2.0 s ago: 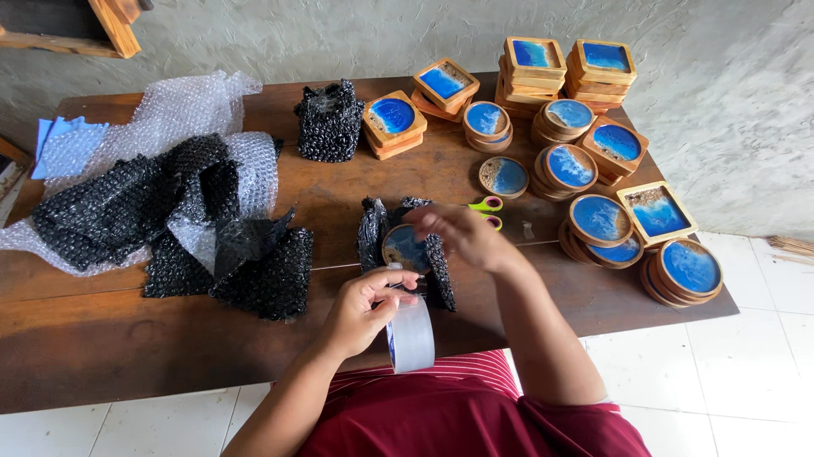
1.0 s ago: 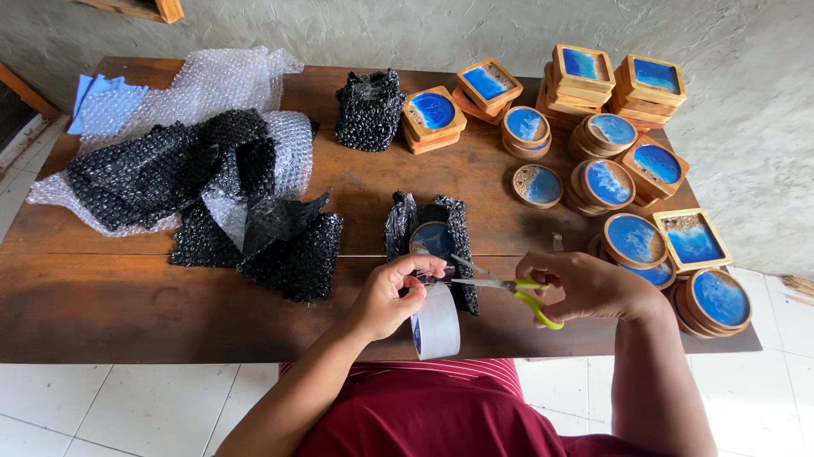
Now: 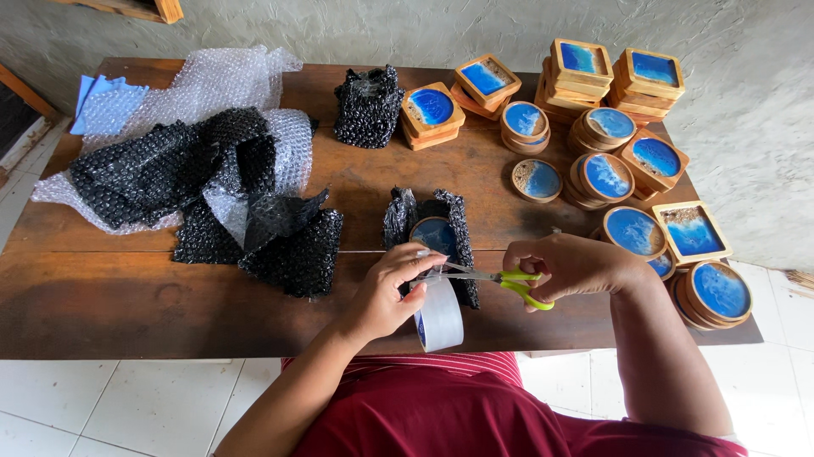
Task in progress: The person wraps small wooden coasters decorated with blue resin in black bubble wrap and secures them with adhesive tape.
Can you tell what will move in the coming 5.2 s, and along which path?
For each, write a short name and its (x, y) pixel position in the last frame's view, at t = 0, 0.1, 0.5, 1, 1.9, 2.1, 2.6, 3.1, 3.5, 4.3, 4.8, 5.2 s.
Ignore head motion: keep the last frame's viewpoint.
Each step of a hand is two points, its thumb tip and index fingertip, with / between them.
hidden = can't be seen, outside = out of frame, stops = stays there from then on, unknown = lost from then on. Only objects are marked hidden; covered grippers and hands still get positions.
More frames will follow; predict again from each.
green-handled scissors: (499, 278) (497, 277) (495, 277) (492, 275) (488, 276) (486, 274) (486, 277) (499, 276) (514, 246) (501, 238) (511, 245) (511, 245)
left hand: (422, 283)/(444, 259) (422, 285)/(444, 260) (422, 287)/(446, 259) (424, 288)/(446, 258) (423, 288)/(447, 258) (425, 290)/(450, 260) (424, 290)/(449, 260) (425, 292)/(447, 248) (425, 292)/(441, 236) stops
right hand: (531, 304)/(513, 279) (530, 304)/(512, 279) (528, 306)/(513, 280) (527, 304)/(506, 276) (516, 297)/(518, 279) (513, 301)/(513, 280) (514, 299)/(516, 281) (532, 302)/(519, 281) (524, 266)/(535, 255) (500, 257)/(501, 249) (444, 282)/(442, 282) (465, 277)/(464, 271)

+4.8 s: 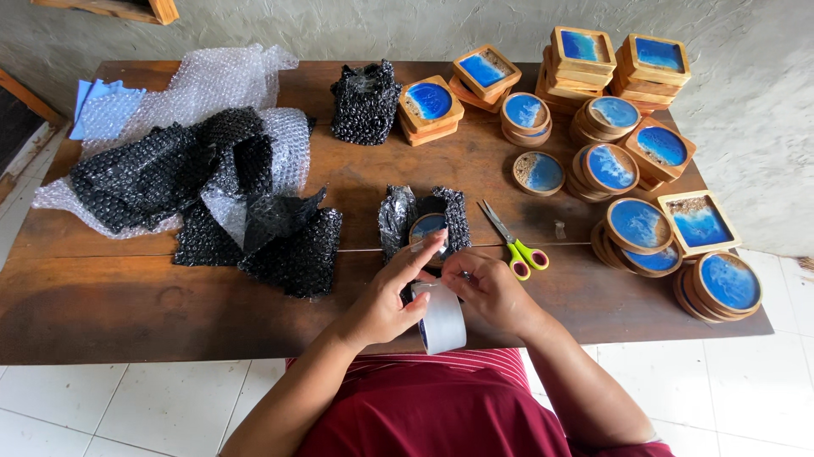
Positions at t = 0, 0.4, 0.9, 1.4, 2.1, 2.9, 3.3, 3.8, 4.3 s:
roll of clear adhesive tape: (441, 319) (438, 317) (440, 318) (439, 318) (442, 315) (482, 178) (482, 166) stops
strip of clear tape: (438, 240) (435, 234) (434, 231) (432, 231) (423, 228) (416, 222) (425, 225) (436, 220) (439, 244)
small scrap of clear tape: (560, 230) (560, 230) hidden hidden hidden hidden hidden hidden (472, 257)
left hand: (424, 295)/(443, 239) (425, 295)/(440, 236) (425, 297)/(442, 242) (424, 294)/(439, 242) (427, 300)/(436, 235) (408, 260)/(408, 261) (418, 273)/(416, 275) (429, 274)/(431, 272) (399, 255)/(370, 186)
right hand: (445, 280)/(443, 279) (466, 274)/(464, 269) (542, 229)/(546, 224) (452, 284)/(445, 275) (463, 281)/(454, 270) (473, 206)/(485, 197) (470, 189)/(481, 176) (440, 227)/(442, 228) (455, 247)/(457, 243)

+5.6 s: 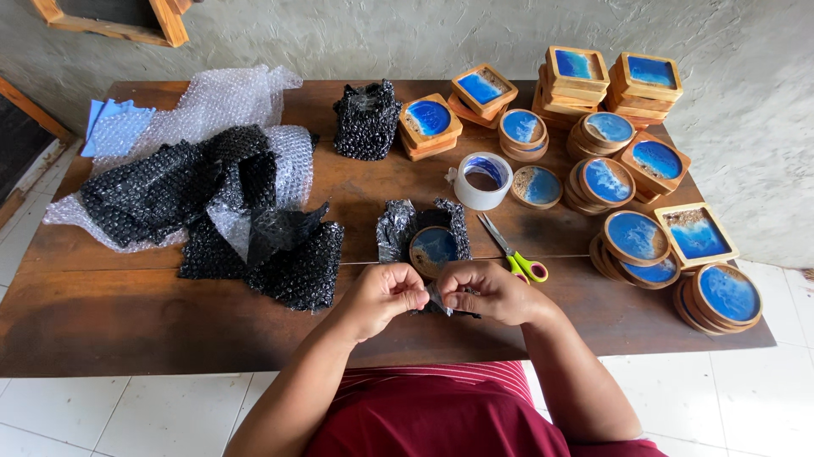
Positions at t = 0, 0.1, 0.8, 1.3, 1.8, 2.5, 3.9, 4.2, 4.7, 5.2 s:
black bubble wrap sheet: (425, 246) (425, 246) (429, 254) (442, 252) (435, 255) (435, 239) (431, 251) (430, 250) (432, 250) (440, 255)
strip of clear tape: (435, 296) (439, 302) (482, 243) (463, 240) (457, 231) (445, 254) (480, 188) (483, 191) (459, 241) (454, 246)
left hand: (430, 293)/(422, 296) (424, 292)/(418, 295) (381, 260)/(377, 262) (435, 268)/(434, 270) (415, 258)/(412, 262) (437, 259)/(436, 264) (446, 296)/(447, 294) (446, 293)/(446, 291) (393, 235)/(391, 238) (418, 247)/(422, 247)
right hand: (442, 303)/(446, 310) (449, 306)/(453, 312) (483, 237)/(460, 234) (466, 241)/(451, 233) (459, 224)/(441, 229) (456, 246)/(444, 226) (476, 188)/(437, 210) (478, 193)/(448, 212) (463, 236)/(440, 238) (462, 241)/(438, 232)

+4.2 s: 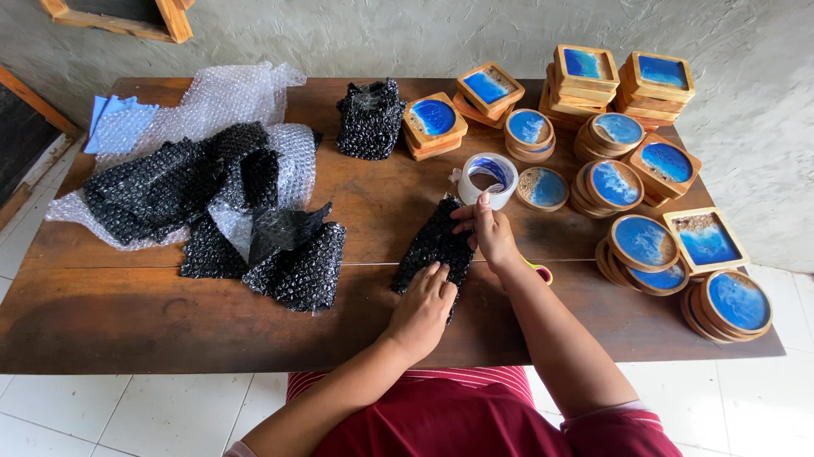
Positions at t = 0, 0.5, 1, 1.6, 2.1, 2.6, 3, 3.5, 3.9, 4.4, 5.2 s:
strip of clear tape: (488, 192) (463, 244) (457, 248) (459, 237) (477, 219) (468, 233) (468, 239) (459, 240) (462, 239) (453, 245) (442, 270)
left hand: (449, 295)/(450, 293) (396, 236)/(394, 239) (422, 248)/(425, 249) (418, 251)/(418, 251) (398, 249)/(397, 249) (396, 247)/(393, 244) (372, 310)/(371, 315) (381, 310)/(382, 303) (378, 287)/(382, 283) (364, 320)/(362, 311) (372, 277)/(372, 269)
right hand: (484, 194)/(453, 213) (467, 238)/(444, 240) (466, 244)/(441, 234) (469, 232)/(443, 227) (485, 213)/(452, 220) (461, 237)/(442, 245) (465, 243)/(449, 252) (455, 242)/(452, 252) (458, 242)/(456, 254) (453, 248)/(455, 256) (438, 272)/(433, 275)

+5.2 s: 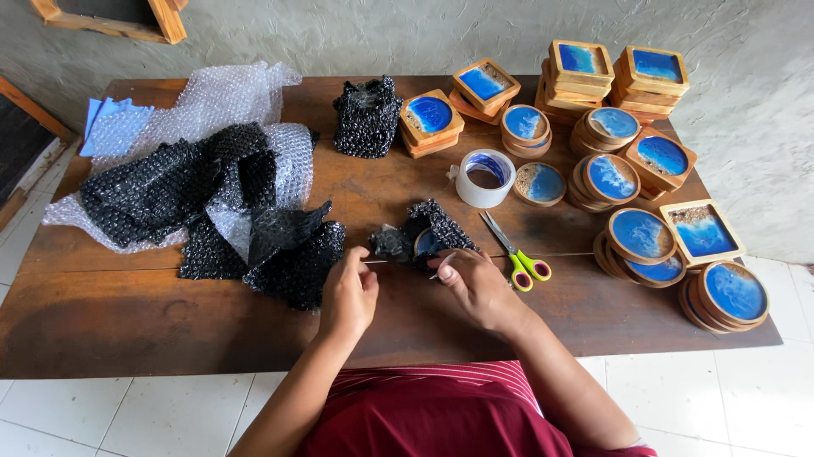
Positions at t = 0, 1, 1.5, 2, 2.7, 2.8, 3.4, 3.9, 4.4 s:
black bubble wrap sheet: (426, 242) (445, 248) (451, 253) (443, 258) (430, 258) (430, 258) (425, 254) (438, 256) (438, 256)
round wooden coaster with blue resin: (430, 246) (436, 251) (441, 265) hidden hidden hidden hidden (433, 260) (433, 260)
strip of clear tape: (441, 267) (464, 276) (484, 277) (484, 261) (424, 254) (424, 252) (443, 240) (460, 229) (448, 236)
left hand: (372, 276)/(372, 267) (395, 263)/(413, 236) (456, 287)/(436, 256) (428, 266)/(427, 262) (418, 262)/(420, 257) (418, 262)/(419, 258) (393, 251)/(393, 256) (430, 246)/(431, 244) (451, 232)/(450, 234)
right hand: (438, 268)/(433, 272) (464, 274)/(441, 274) (483, 276)/(461, 276) (486, 263)/(467, 264) (430, 253)/(439, 238) (429, 248)/(441, 240) (442, 238)/(450, 242) (461, 231)/(460, 233) (446, 248)/(449, 247)

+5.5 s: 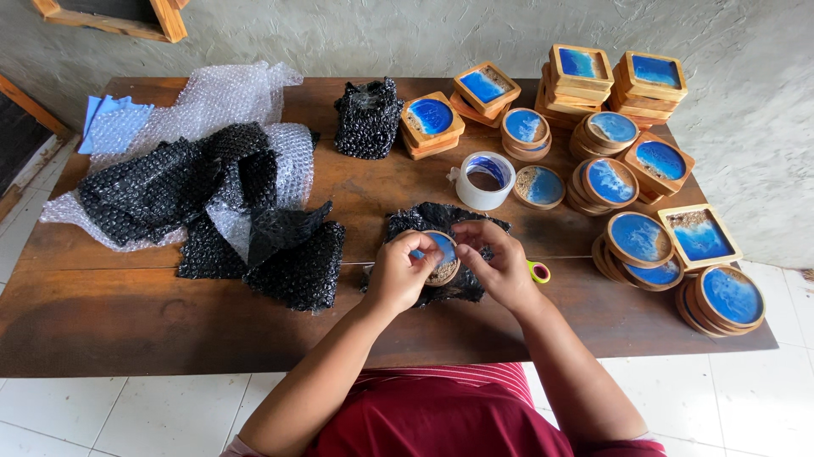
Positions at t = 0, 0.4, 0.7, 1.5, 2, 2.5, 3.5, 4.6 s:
black bubble wrap sheet: (441, 253) (438, 255) (438, 258) (433, 266) (429, 268) (433, 258) (431, 261) (426, 254)
strip of clear tape: (455, 246) (464, 232) (472, 203) (440, 233) (445, 249) (450, 249) (438, 235) hidden
left hand: (442, 249)/(438, 252) (430, 225)/(425, 228) (436, 205)/(438, 189) (415, 255)/(423, 250) (419, 336)/(424, 256) (422, 272)/(423, 260) (420, 260)/(419, 258) (422, 260)/(417, 259)
right hand: (460, 246)/(456, 233) (469, 225)/(466, 221) (481, 200)/(476, 197) (455, 227)/(444, 227) (459, 244)/(449, 241) (462, 246)/(453, 235) (446, 234)/(452, 229) (433, 267)/(432, 263)

